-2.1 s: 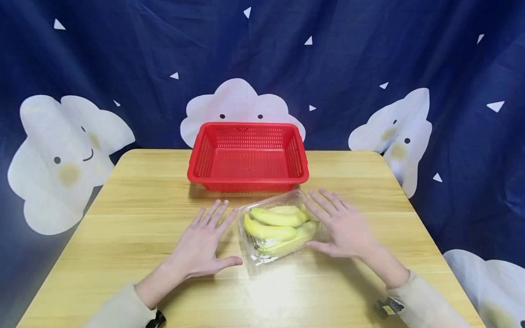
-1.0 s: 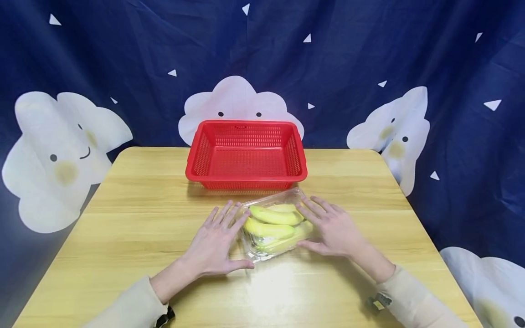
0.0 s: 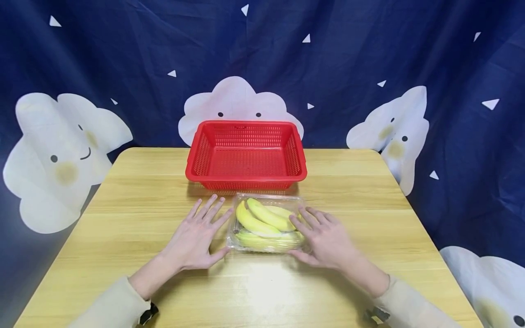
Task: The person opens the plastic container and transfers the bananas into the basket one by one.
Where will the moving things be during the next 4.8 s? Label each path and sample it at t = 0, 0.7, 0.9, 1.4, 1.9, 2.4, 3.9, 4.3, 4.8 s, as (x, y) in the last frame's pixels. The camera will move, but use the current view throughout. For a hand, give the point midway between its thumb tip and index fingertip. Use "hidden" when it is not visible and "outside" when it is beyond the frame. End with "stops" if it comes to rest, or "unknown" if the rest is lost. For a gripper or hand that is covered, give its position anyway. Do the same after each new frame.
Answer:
right hand: (287, 236) (284, 231) (284, 230) (284, 229) (283, 228) (283, 228) (276, 242) stops

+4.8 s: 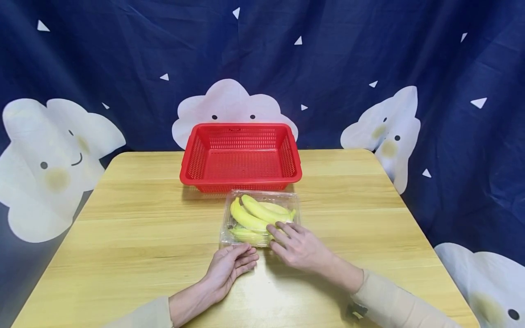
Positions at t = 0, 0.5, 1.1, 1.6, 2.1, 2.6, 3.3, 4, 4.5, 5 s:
right hand: (271, 244) (270, 243) (271, 243) (277, 237) (277, 236) (277, 235) (279, 232) (275, 233) (267, 232) (260, 231)

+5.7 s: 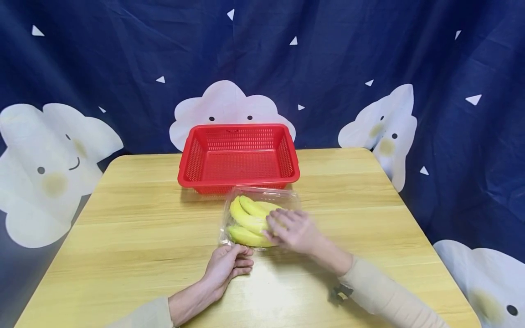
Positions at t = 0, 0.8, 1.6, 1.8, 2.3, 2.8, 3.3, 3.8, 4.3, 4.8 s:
yellow banana: (257, 211) (262, 218) (264, 219) (265, 219) (265, 221) (265, 221) (265, 222) (265, 223) (264, 223) (262, 227)
left hand: (248, 252) (246, 253) (245, 253) (246, 254) (235, 252) (224, 249) (224, 241) (225, 232) (226, 228) (224, 234)
right hand: (264, 222) (268, 213) (280, 202) (286, 196) (292, 188) (295, 183) (297, 177) (297, 171) (295, 168) (291, 166)

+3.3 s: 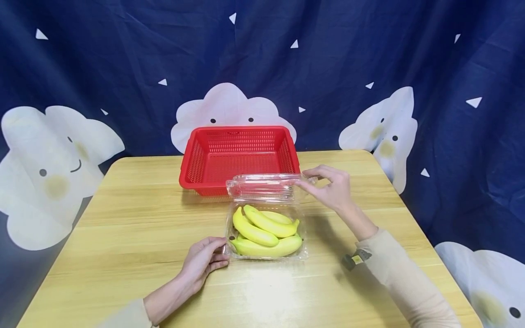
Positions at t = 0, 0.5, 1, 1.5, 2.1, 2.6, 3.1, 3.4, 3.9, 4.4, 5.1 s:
yellow banana: (267, 224) (266, 224) (266, 225) (264, 228) (263, 233) (258, 235) stops
left hand: (225, 243) (226, 234) (227, 230) (225, 236) (224, 239) (219, 241) stops
right hand: (298, 178) (298, 173) (296, 170) (293, 168) (291, 164) (286, 164) (282, 165) (285, 167) (292, 173) (294, 189) (276, 216)

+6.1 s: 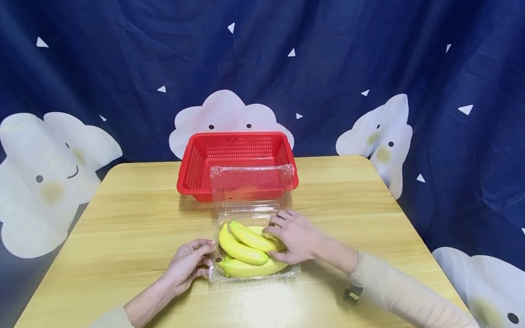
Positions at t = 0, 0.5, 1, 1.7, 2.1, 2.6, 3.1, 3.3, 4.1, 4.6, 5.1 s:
yellow banana: (253, 240) (251, 239) (252, 238) (255, 232) (259, 228) (272, 217) (285, 200) (287, 190) (292, 162) (297, 152) (292, 150)
right hand: (265, 245) (262, 246) (264, 244) (268, 240) (273, 235) (286, 224) (299, 207) (301, 199) (303, 169) (306, 159) (299, 157)

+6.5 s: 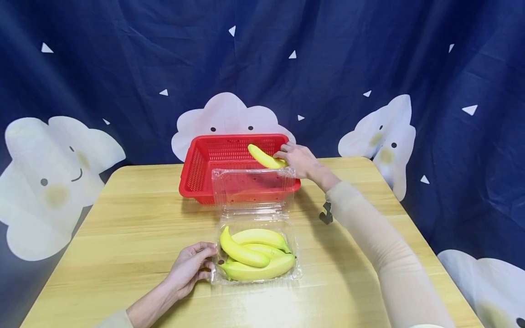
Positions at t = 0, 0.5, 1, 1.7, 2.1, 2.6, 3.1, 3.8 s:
yellow banana: (266, 159) (264, 169) (262, 179) (258, 170) stops
right hand: (273, 165) (269, 172) (273, 170) (288, 160) (300, 161) (309, 170) (301, 187) (274, 217)

